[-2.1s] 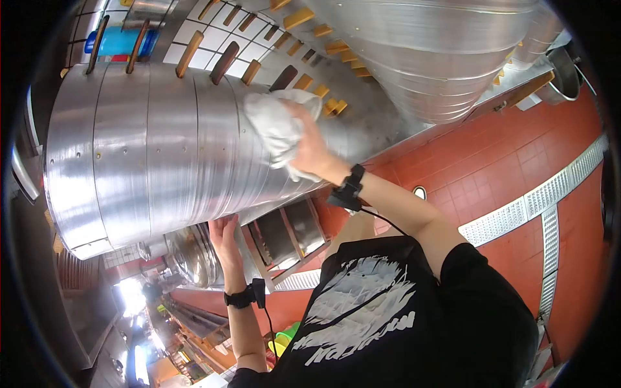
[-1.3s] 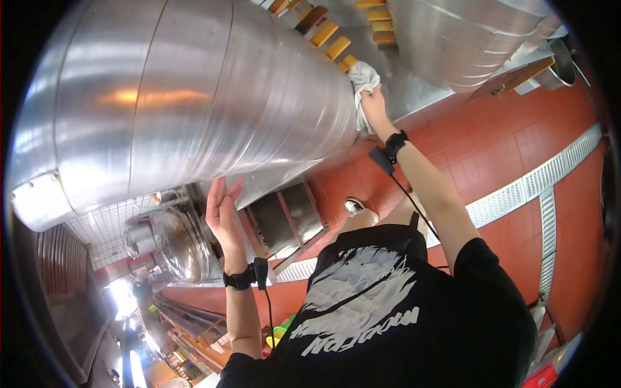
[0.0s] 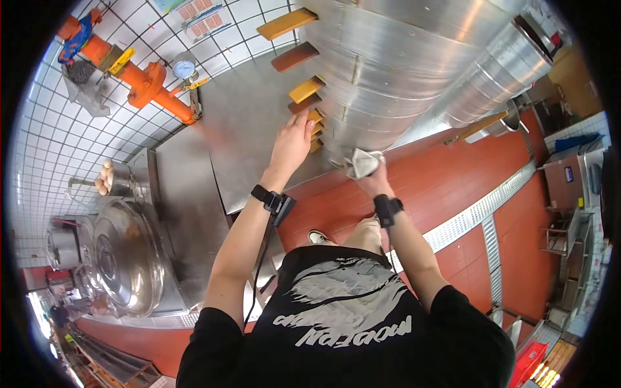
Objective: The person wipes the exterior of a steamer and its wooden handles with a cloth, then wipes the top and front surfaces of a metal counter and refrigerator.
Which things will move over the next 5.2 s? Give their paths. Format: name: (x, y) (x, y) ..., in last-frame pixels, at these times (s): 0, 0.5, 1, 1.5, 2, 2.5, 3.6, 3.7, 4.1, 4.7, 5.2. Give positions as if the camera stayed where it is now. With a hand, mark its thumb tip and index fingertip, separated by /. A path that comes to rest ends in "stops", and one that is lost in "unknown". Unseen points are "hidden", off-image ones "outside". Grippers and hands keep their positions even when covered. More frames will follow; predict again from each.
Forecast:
white cloth: (363, 163) (479, 86) (369, 155) (383, 153) (505, 46) (413, 143) (417, 57) (425, 66) (405, 139) (444, 30) (391, 102)
tall steamer stack with yellow liners: (393, 68) (393, 68) (393, 68) (393, 68) (393, 68) (393, 68) (350, 45) (352, 45) (296, 48) (269, 78) (269, 78)
left hand: (312, 121)/(306, 108) (309, 122)/(305, 109) (311, 119)/(306, 109) (314, 119)/(308, 108) (308, 129)/(294, 119) (329, 127)/(314, 110) (404, 142)/(358, 125) (394, 143)/(342, 130) (275, 145)/(259, 144) (343, 180)/(319, 171) (368, 170)/(350, 174)
right hand: (377, 152)/(361, 145) (448, 92)/(465, 84) (379, 171)/(364, 164) (396, 169)/(390, 165) (499, 62)/(511, 40) (421, 145)/(412, 132) (422, 49)/(410, 47) (430, 59)/(418, 55) (413, 138)/(400, 125) (452, 23)/outside (390, 125)/(399, 118)

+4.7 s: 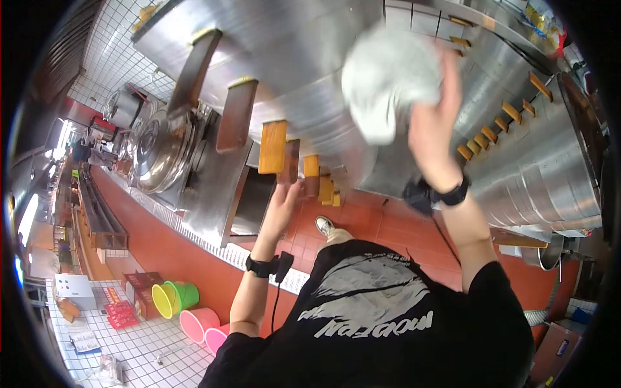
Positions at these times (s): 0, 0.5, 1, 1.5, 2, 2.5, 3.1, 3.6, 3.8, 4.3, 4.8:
white cloth: (388, 80) (349, 141) (373, 205) (386, 148) (385, 105) (328, 60) (231, 121) outside outside (351, 150) (318, 12)
left hand: (294, 183)/(290, 168) (323, 190)/(310, 185) (324, 185)/(317, 183) (280, 167)/(292, 169) (229, 130)/(229, 115) (226, 121)/(240, 114) (186, 112)/(198, 102) (179, 118)/(189, 105) (182, 121)/(192, 108) (181, 122)/(191, 108) (176, 125)/(193, 111)
right hand: (408, 73)/(417, 40) (343, 161)/(339, 156) (361, 210)/(356, 202) (380, 169)/(393, 151) (357, 139)/(381, 108) (300, 108)/(313, 69) (232, 147)/(214, 149) (233, 5)/outside outside (356, 145)/(363, 138) (324, 26)/(339, 6)

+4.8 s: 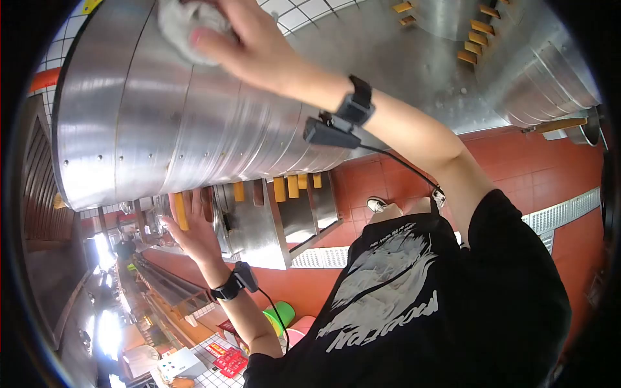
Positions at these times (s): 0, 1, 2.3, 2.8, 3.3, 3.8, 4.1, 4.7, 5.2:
white cloth: (189, 27) (358, 112) (323, 87) (313, 69) outside (337, 98) (316, 80) (278, 81) (294, 94)
tall steamer stack with yellow liners: (189, 121) (189, 121) (189, 121) (189, 121) (189, 121) (226, 138) (225, 122) (195, 76) (189, 73)
left hand: (167, 215)/(175, 188) (230, 186)/(235, 176) (255, 226)/(267, 226) (252, 213)/(257, 211) (271, 218)/(274, 214) (278, 218)/(280, 212) (256, 191)/(257, 185) (220, 136)/(227, 129) (231, 133)/(238, 128)
right hand: (207, 34)/(208, 1) (358, 101)/(359, 103) (321, 106)/(316, 88) (315, 66)/(312, 66) outside (340, 133)/(331, 124) (320, 110)/(310, 98) (271, 72)/(268, 57) (287, 83)/(296, 75)

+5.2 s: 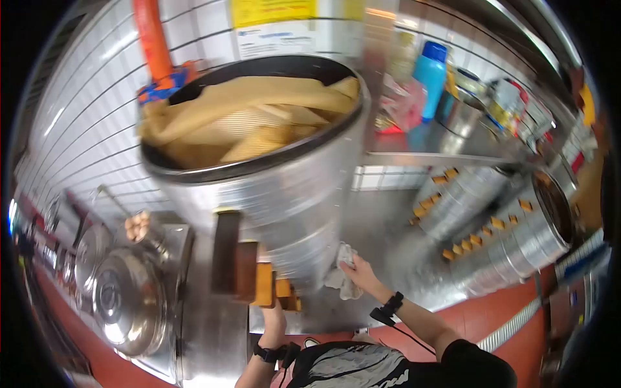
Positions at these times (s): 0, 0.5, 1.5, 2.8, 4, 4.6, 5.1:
white cloth: (343, 273) (403, 300) (427, 293) (439, 263) (429, 287) hidden hidden
steamer stack with bare dark slats: (514, 242) (514, 242) (514, 242) (514, 242) (514, 242) (514, 242) (506, 229)
short steamer stack with grey mesh liner: (464, 202) (464, 202) (468, 195) (435, 204) (372, 209) stops
left hand: (270, 286)/(270, 279) (321, 325)/(323, 322) (437, 203)/(422, 208) (399, 231)/(384, 222) (367, 251)/(354, 256) (369, 272)/(356, 267) (466, 231)/(461, 230)
right hand: (343, 262)/(348, 255) (413, 284)/(422, 276) (436, 280)/(437, 276) (441, 257)/(451, 233) (430, 288)/(429, 278) (520, 276)/(516, 274) (503, 271)/(498, 270)

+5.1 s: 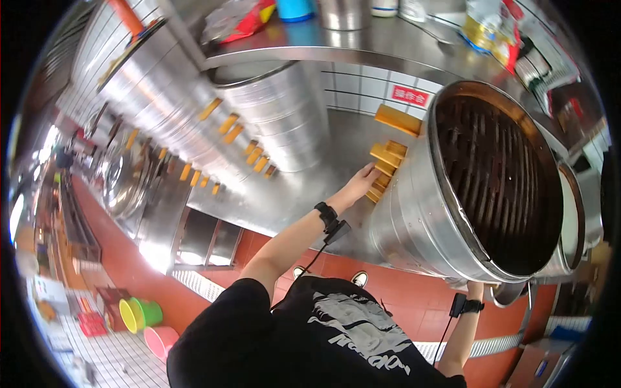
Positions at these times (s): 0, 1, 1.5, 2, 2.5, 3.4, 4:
white cloth: hidden hidden hidden (404, 270) hidden hidden (439, 218)
steamer stack with bare dark slats: (456, 199) (246, 158) (224, 154) (235, 167) stops
steamer stack with white liner: (563, 223) (563, 223) (563, 223) (563, 223) (563, 223) (492, 203) (428, 145)
left hand: (377, 167)/(381, 167) (216, 200)/(221, 194) (208, 210)/(213, 206) (231, 224)/(234, 219) (250, 237)/(243, 228) (426, 243)/(419, 208) (380, 182)/(352, 154)
right hand: (460, 269)/(455, 264) (344, 202)/(342, 198) (323, 194)/(324, 190) (432, 255)/(430, 258) (530, 276)/(529, 272) (492, 266)/(491, 256) (450, 189)/(450, 183)

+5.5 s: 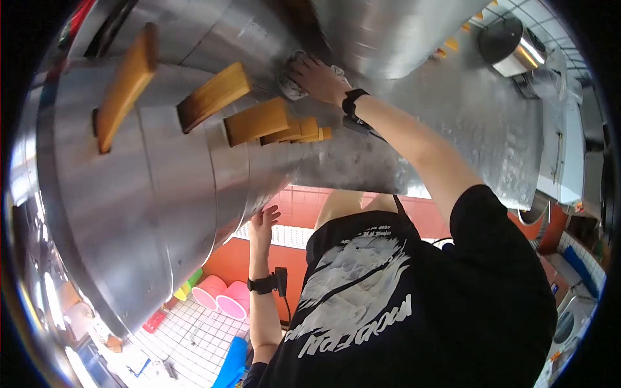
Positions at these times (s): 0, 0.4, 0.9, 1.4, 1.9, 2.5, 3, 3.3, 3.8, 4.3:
white cloth: (296, 80) (390, 143) (345, 161) (467, 168) (471, 163) (505, 100) (534, 177) (512, 196) (389, 197) (492, 244)
left hand: (266, 208)/(267, 202) (258, 201)/(262, 198) (330, 190)/(336, 189) (355, 171)/(346, 142) (370, 180)/(345, 147) (369, 182)/(347, 147) (369, 179)/(348, 143) (367, 177)/(348, 142) (346, 261)/(344, 249) (292, 295)/(293, 293)
right hand: (308, 86)/(292, 74) (397, 165)/(396, 148) (349, 196)/(344, 177) (468, 184)/(472, 169) (466, 178)/(466, 172) (506, 113)/(506, 104) (529, 188)/(537, 179) (505, 213)/(511, 203) (387, 213)/(380, 210) (493, 239)/(495, 236)

